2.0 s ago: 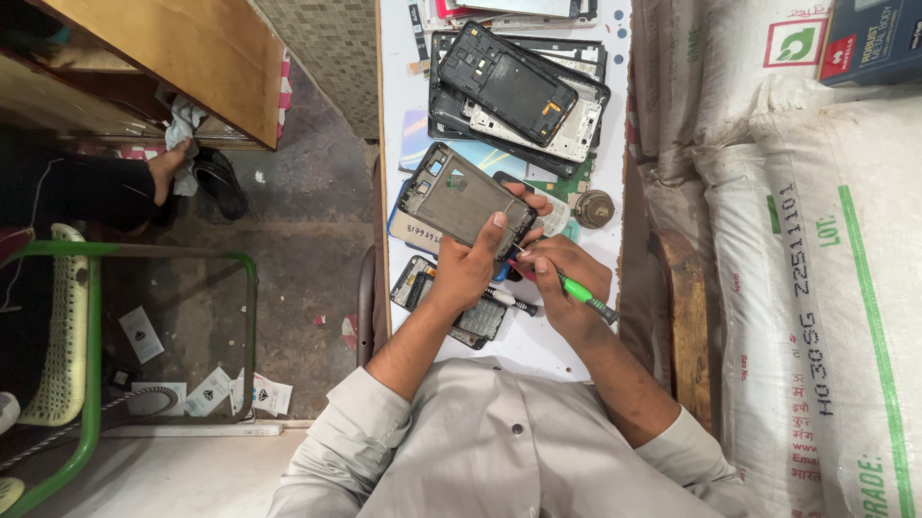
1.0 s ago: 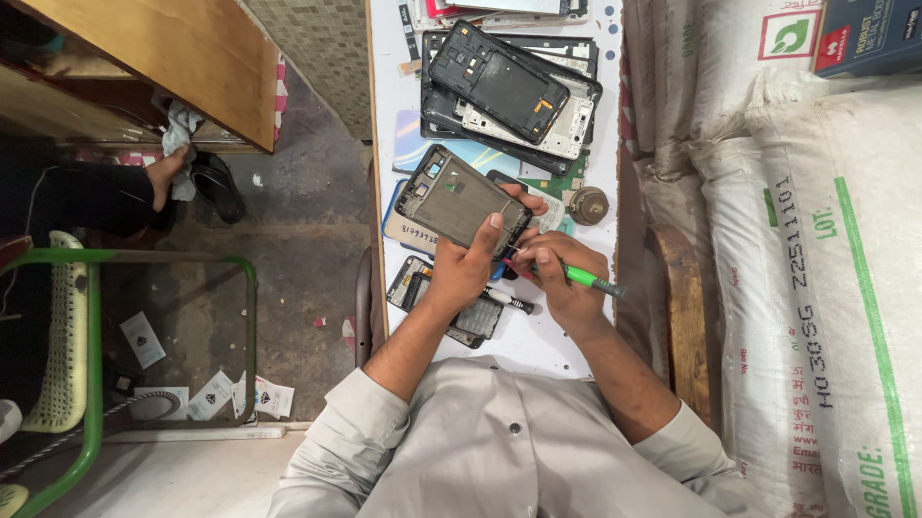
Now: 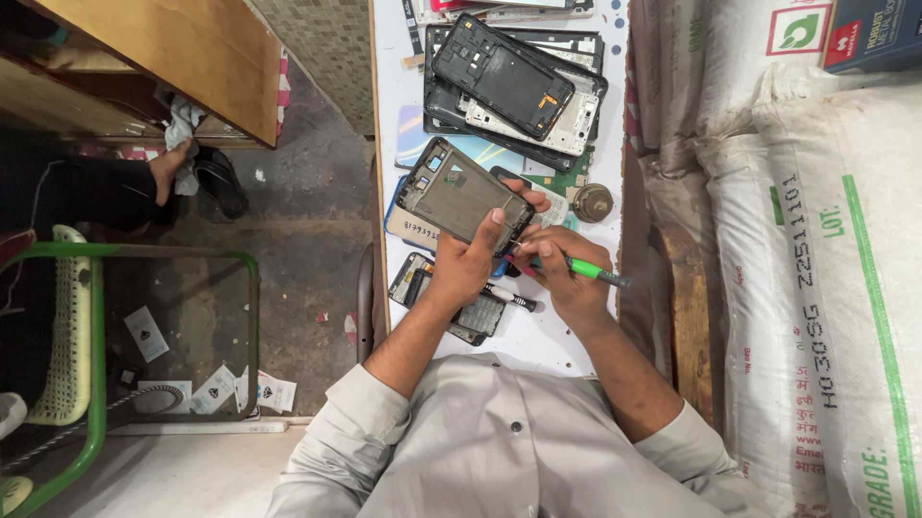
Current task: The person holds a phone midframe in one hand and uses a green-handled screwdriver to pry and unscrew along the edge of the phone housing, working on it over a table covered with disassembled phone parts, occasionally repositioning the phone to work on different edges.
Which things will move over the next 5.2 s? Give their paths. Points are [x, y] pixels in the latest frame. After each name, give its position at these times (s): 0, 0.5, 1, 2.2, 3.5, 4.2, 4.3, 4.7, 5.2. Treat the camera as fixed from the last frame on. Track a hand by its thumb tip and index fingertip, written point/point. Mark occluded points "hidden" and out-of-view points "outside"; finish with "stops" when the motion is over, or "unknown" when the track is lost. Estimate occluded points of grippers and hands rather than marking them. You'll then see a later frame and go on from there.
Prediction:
green-handled screwdriver: [575, 265] [569, 266] [577, 266] [574, 271] [581, 270] [580, 269] [581, 270] [577, 269] [544, 279]
right hand: [543, 245]/[526, 247] [538, 246]/[523, 251] [545, 246]/[529, 249] [543, 249]/[526, 251] [551, 250]/[530, 249] [552, 249]/[533, 249] [551, 251]/[531, 251] [546, 250]/[539, 242] [509, 246]/[520, 245]

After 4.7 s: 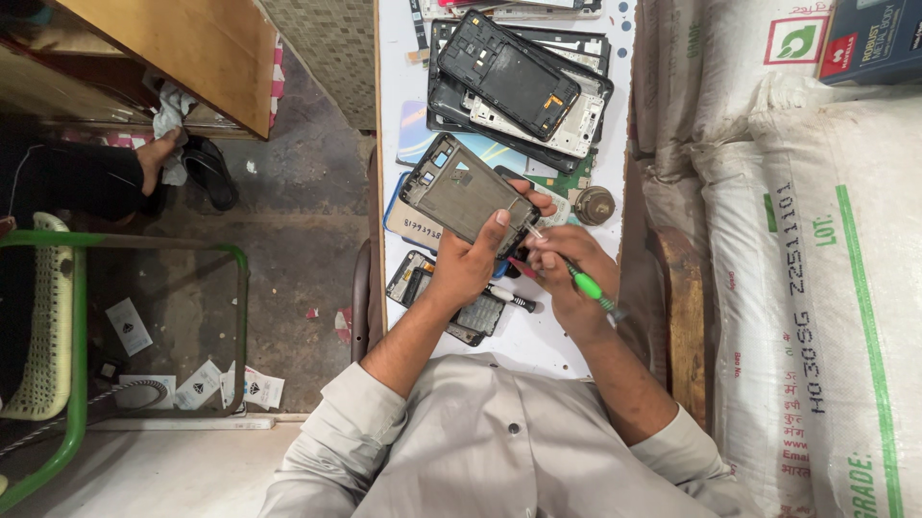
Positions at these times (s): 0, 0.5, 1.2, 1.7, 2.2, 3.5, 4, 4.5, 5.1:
grey phone midframe: [470, 194] [475, 188] [489, 185] [488, 176] [481, 180] [469, 191] stops
green-handled screwdriver: [576, 275] [543, 284] [555, 258] [715, 222] [743, 210] [670, 288] [551, 299] [563, 296] [564, 297]
left hand: [505, 211]/[521, 185] [503, 204]/[523, 180] [510, 194]/[530, 176] [509, 185]/[529, 167] [506, 189]/[526, 171] [453, 217]/[527, 201] [438, 228]/[511, 181] [442, 218]/[511, 184] [458, 204]/[511, 185]
right hand: [547, 255]/[539, 247] [509, 249]/[520, 248] [527, 235]/[535, 225] [712, 178]/[708, 174] [746, 175]/[762, 154] [656, 265]/[640, 236] [520, 284]/[525, 271] [536, 284]/[534, 269] [542, 286]/[536, 274]

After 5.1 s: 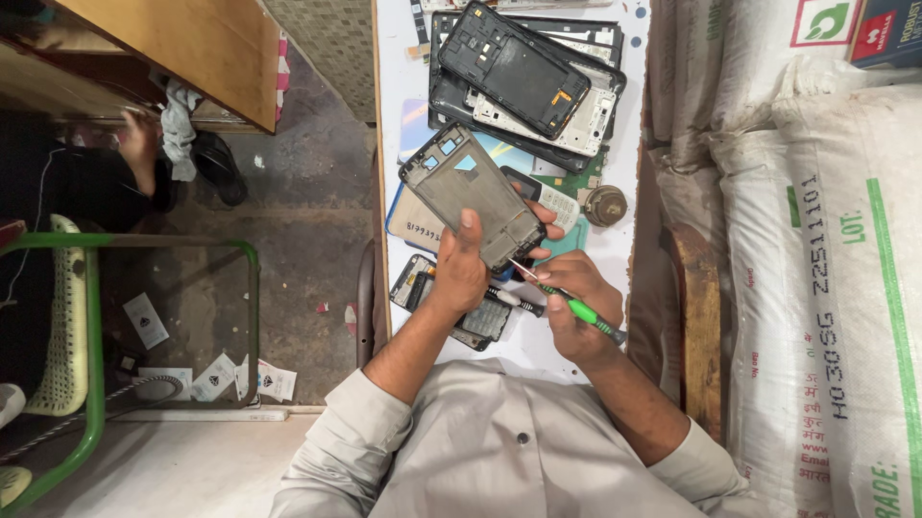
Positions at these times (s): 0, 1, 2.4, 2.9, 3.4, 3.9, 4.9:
left hand: [462, 211]/[518, 187] [492, 204]/[529, 189] [488, 197]/[526, 189] [487, 194]/[527, 188] [488, 196]/[528, 185] [498, 203]/[536, 189] [495, 201]/[536, 189]
right hand: [550, 292]/[544, 279] [546, 276]/[538, 264] [549, 267]/[529, 263] [552, 272]/[533, 262] [546, 272]/[531, 258] [540, 271]/[526, 264] [552, 280]/[537, 265]

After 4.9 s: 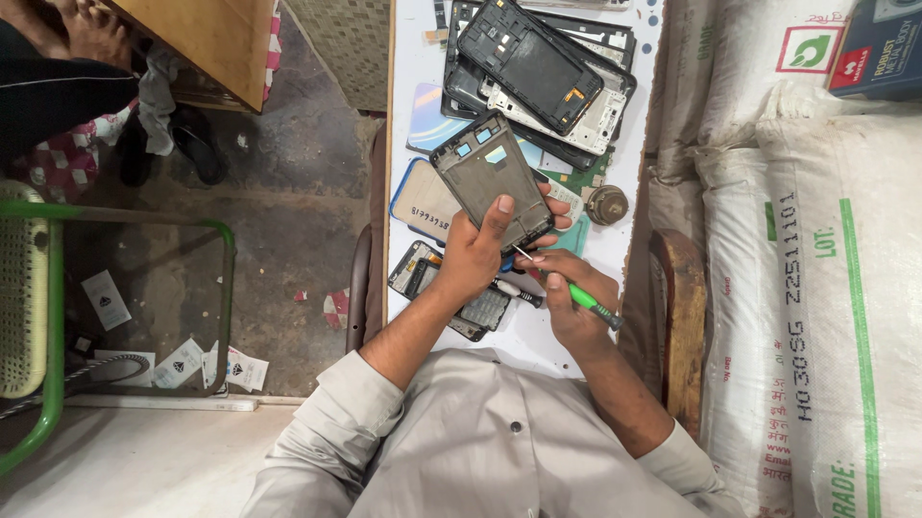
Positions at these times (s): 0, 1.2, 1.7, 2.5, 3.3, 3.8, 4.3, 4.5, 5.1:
grey phone midframe: [493, 184] [507, 183] [516, 193] [518, 199] [513, 200] [514, 194] [512, 188] [509, 185] [500, 176]
green-handled screwdriver: [573, 291] [576, 272] [574, 263] [576, 265] [572, 266] [572, 272] [575, 276] [577, 278] [582, 273]
left hand: [503, 194]/[541, 186] [516, 193]/[540, 187] [532, 209]/[556, 195] [540, 205]/[566, 182] [543, 204]/[568, 176] [544, 203]/[563, 187] [545, 205]/[562, 196] [543, 205]/[558, 197] [537, 201]/[548, 192]
right hand: [552, 275]/[537, 260] [556, 252]/[544, 238] [554, 233]/[538, 221] [550, 231]/[544, 209] [548, 235]/[548, 216] [549, 240]/[550, 223] [550, 245]/[553, 226] [554, 246]/[554, 228] [564, 245]/[556, 228]

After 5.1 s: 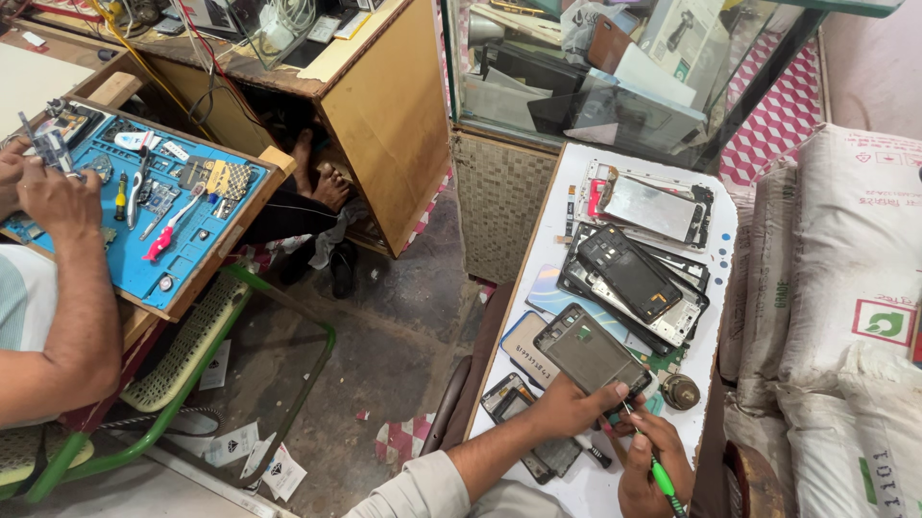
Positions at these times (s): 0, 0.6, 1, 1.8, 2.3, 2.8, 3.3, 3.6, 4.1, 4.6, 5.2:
grey phone midframe: [592, 357] [596, 363] [583, 367] [569, 367] [571, 369] [573, 374] [569, 360] [570, 360] [572, 368] [571, 355] [575, 359]
green-handled screwdriver: [657, 468] [642, 468] [637, 471] [646, 488] [646, 486] [644, 485] [643, 488] [650, 490] stops
left hand: [622, 386]/[632, 383] [623, 384]/[633, 384] [616, 389]/[626, 397] [598, 384]/[627, 405] [602, 389]/[630, 405] [606, 395]/[627, 408] [600, 384]/[619, 398] stops
right hand: [641, 433]/[636, 416] [624, 433]/[631, 414] [617, 434]/[628, 418] [618, 447]/[628, 438] [619, 448]/[630, 439] [620, 442]/[628, 437] [615, 449]/[625, 444] [621, 451]/[627, 440] stops

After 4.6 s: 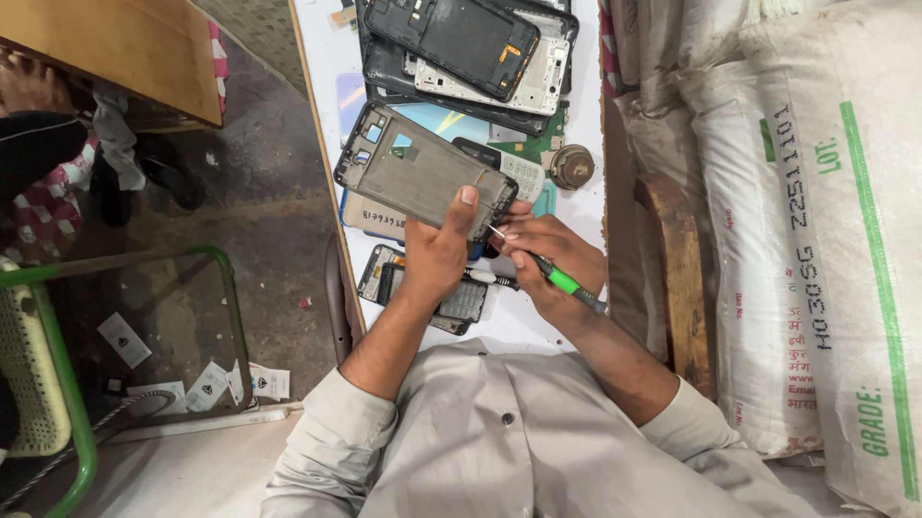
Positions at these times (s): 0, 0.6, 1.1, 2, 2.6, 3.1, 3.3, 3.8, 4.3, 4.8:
left hand: [467, 189]/[496, 191] [474, 192]/[499, 191] [484, 190]/[503, 185] stops

